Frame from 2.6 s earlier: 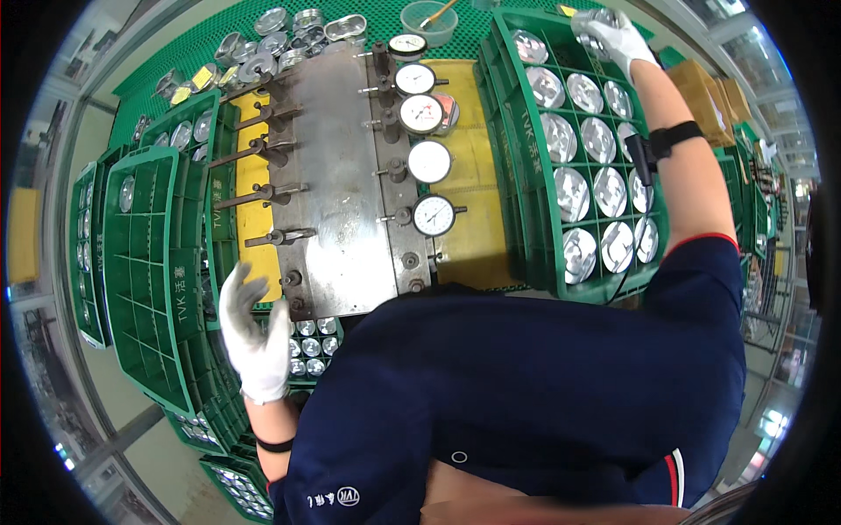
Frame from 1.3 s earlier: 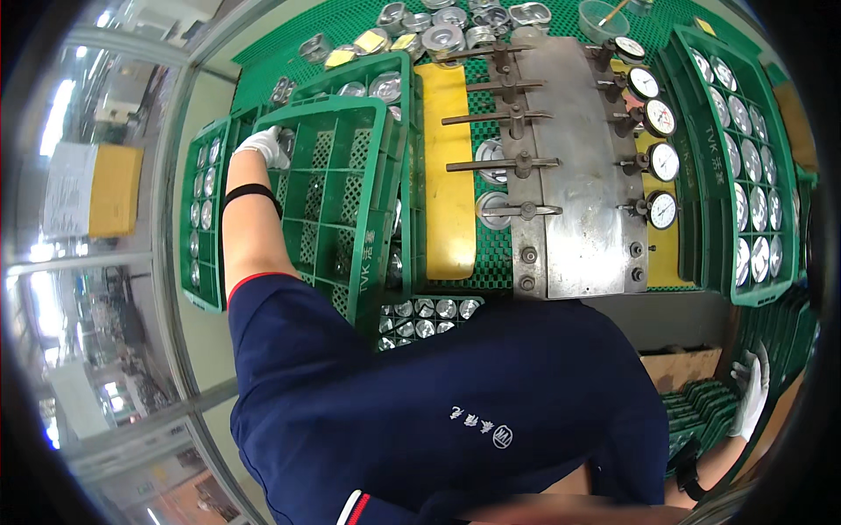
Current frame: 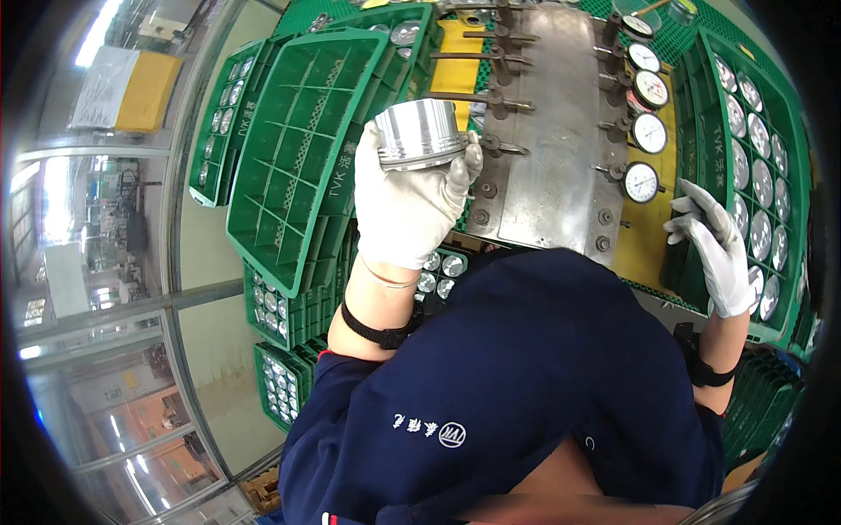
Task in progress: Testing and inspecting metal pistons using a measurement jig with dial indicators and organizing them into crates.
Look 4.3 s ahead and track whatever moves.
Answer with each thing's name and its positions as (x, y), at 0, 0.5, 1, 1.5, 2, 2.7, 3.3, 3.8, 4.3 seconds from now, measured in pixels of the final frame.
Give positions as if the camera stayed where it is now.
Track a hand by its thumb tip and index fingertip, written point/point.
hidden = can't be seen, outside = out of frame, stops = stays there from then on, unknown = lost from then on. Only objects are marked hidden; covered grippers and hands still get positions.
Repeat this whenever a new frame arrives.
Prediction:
metal piston: (749, 92) (749, 92) (749, 92) (749, 92) (749, 92) (749, 92) (749, 92) (749, 92) (768, 191)
metal piston: (419, 134) (564, 192) (564, 157) (564, 154) (734, 178) (770, 103) (771, 112) (771, 112) (785, 189)
green plastic crate: (746, 184) (746, 184) (746, 184) (746, 184) (746, 184) (746, 184) (746, 184) (754, 228) (747, 325)
left hand: (371, 120)/(443, 106) (556, 212)/(579, 148) (557, 178)/(564, 117) (557, 175)/(566, 114) (577, 227)/(596, 151) (452, 265)/(424, 220) (604, 270)/(633, 225) (540, 367)/(557, 337) (603, 426)/(616, 398)
right hand: (692, 221)/(684, 186) (598, 241)/(589, 208) (563, 229)/(588, 181) (564, 226)/(585, 180) (736, 209)/(723, 158) (762, 100)/(781, 101) (751, 369)/(755, 365) (710, 292)/(707, 291) (714, 374)/(714, 359)

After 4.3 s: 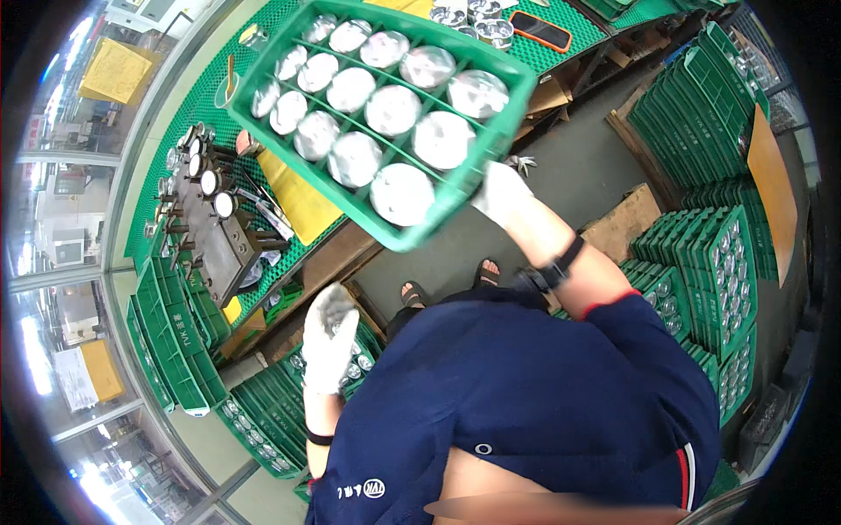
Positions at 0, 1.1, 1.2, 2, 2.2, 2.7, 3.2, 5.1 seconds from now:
metal piston: (290, 63) (384, 80) (423, 77) (660, 288) (666, 294) (678, 306) (753, 226) hidden
metal piston: (319, 28) (439, 33) (486, 46) (693, 334) (698, 328) (701, 335) (772, 259) hidden
green plastic crate: (368, 108) (532, 194) (554, 220) (569, 338) (593, 342) (617, 346) (705, 272) hidden
left hand: (351, 312)/(332, 285) (566, 105)/(559, 122) (591, 120)/(580, 138) (593, 219)/(602, 185) (546, 283)/(574, 241) (587, 294)/(596, 244) (521, 177)/(531, 149) (204, 353)/(218, 346)
right hand: (473, 150)/(457, 145) (592, 339)/(584, 325) (597, 327)/(590, 311) (501, 401)/(503, 379) (510, 387)/(508, 365) (488, 425)/(489, 403) (619, 364)/(620, 344) (297, 201)/(305, 187)

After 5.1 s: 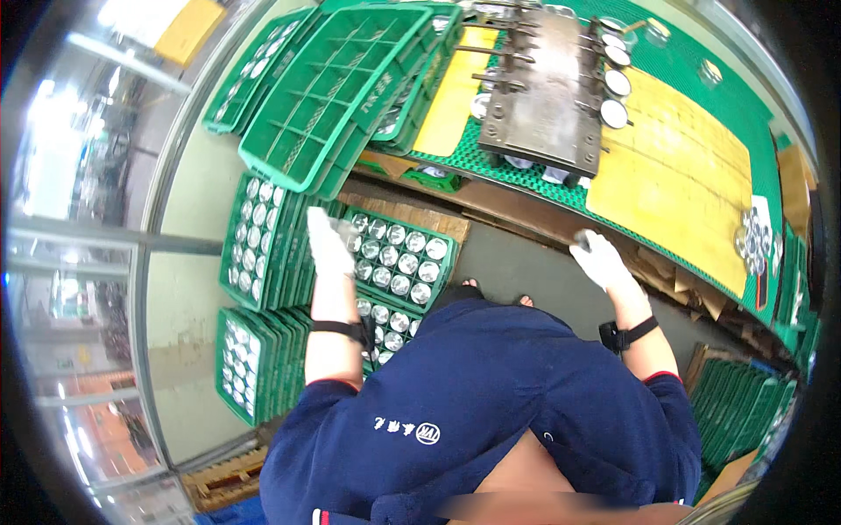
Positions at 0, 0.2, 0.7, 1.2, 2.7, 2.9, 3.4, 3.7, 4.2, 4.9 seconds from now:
green plastic crate: (335, 94) (323, 103) (354, 136) (361, 139) (643, 185) stops
left hand: (313, 211)/(335, 219) (273, 185)/(280, 181) (284, 250)/(297, 240) (321, 263)/(328, 241) (461, 326)/(452, 317) (448, 333)/(439, 329) (381, 346)/(376, 346) (372, 355)/(372, 357) (393, 376)/(392, 378) (270, 321)/(273, 330)
right hand: (573, 250)/(580, 239) (509, 215)/(511, 201) (380, 181)/(408, 149) (424, 216)/(438, 144) (717, 234)/(722, 231) (730, 226)/(738, 225) (499, 427)/(475, 389) (286, 428)/(281, 420) (238, 314)/(235, 308) (329, 251)/(326, 247)

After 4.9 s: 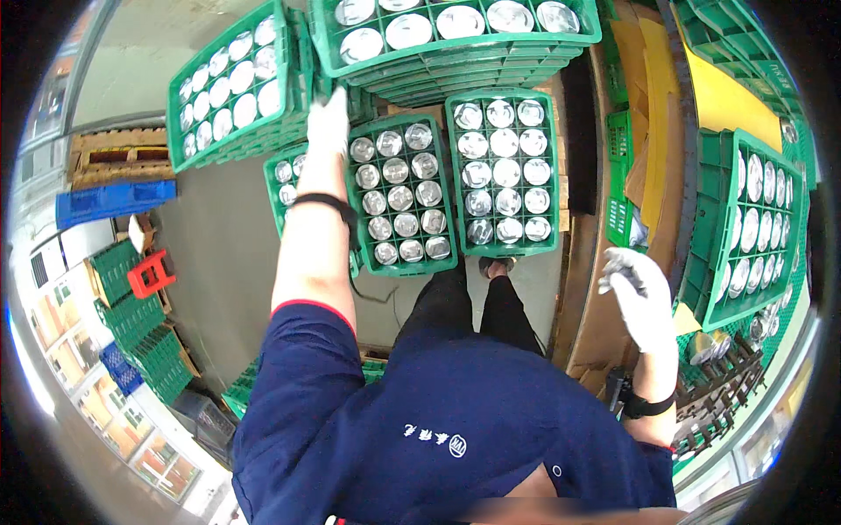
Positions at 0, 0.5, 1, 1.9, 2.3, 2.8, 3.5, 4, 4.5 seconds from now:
green plastic crate: (453, 16) (429, 11) (436, 55) (450, 224) (617, 199) (724, 180) (778, 204) stops
metal piston: (361, 46) (347, 65) (386, 149) (360, 321) (464, 365) (656, 285) (734, 278) (739, 272) (759, 347)
metal piston: (409, 31) (398, 45) (429, 118) (408, 308) (548, 340) (703, 273) (762, 290) stops
left hand: (342, 94)/(325, 100) (355, 85)/(351, 91) (354, 153)/(328, 149) (307, 250)/(322, 242) (361, 216)/(381, 192) (662, 183)/(649, 168) (763, 251)/(772, 221) (747, 260)/(765, 248) (737, 327)/(791, 309)
right hand: (613, 279)/(610, 255) (561, 199)/(559, 184) (559, 48)/(583, 43) (596, 269)/(606, 251) (727, 314)/(730, 298) (766, 275)/(765, 280) (633, 466)/(658, 450) (620, 480)/(640, 470) (642, 473)/(658, 463)

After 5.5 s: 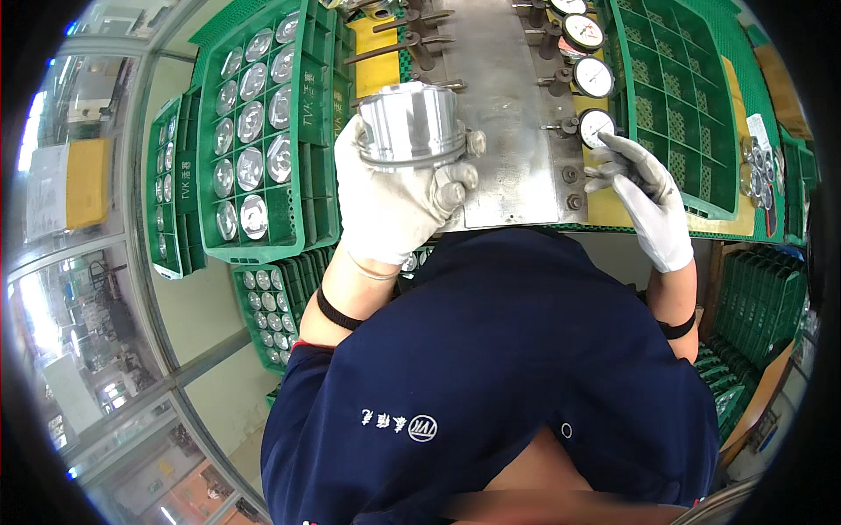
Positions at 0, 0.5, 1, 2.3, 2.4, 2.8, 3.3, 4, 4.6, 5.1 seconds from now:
green plastic crate: (673, 102) (673, 102) (673, 102) (673, 102) (673, 102) (673, 102) (673, 102) (691, 132) (676, 122) (672, 121)
metal piston: (410, 127) (470, 132) (516, 143) (598, 193) (643, 200) (668, 150) (653, 149) (672, 192) (657, 182) (650, 190)
left hand: (375, 110)/(447, 94) (481, 146)/(477, 109) (508, 171)/(510, 105) (571, 235)/(607, 142) (565, 328)/(590, 327) (433, 493)/(439, 456) (372, 262)/(374, 216) (257, 190)/(256, 171) (243, 176)/(239, 160) (286, 151)/(266, 123)
right hand: (614, 180)/(604, 137) (603, 176)/(591, 135) (539, 207)/(542, 155) (595, 206)/(563, 149) (680, 209)/(620, 135) (649, 153)/(685, 132) (635, 154)/(645, 153) (647, 213)/(655, 216) (635, 200)/(643, 198) (640, 204)/(648, 182)

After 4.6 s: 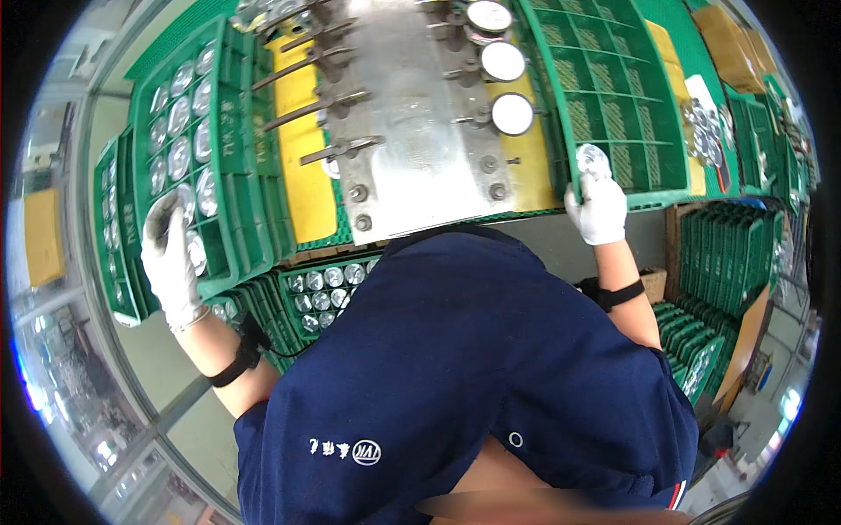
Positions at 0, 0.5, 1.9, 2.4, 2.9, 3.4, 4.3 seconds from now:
metal piston: (208, 193) (207, 185) (422, 175) (415, 171) (411, 172) (414, 168) (274, 147)
left hand: (177, 211)/(172, 195) (219, 179)/(199, 152) (394, 167)/(394, 142) (438, 239)/(380, 102) (427, 246)/(384, 102) (434, 226)/(379, 98) (261, 138)/(331, 108)
right hand: (576, 184)/(584, 180) (583, 187)/(588, 164) (447, 147)/(437, 187) (445, 142)/(433, 181) (413, 221)/(404, 186) (455, 111)/(432, 170) (493, 122)/(461, 161)

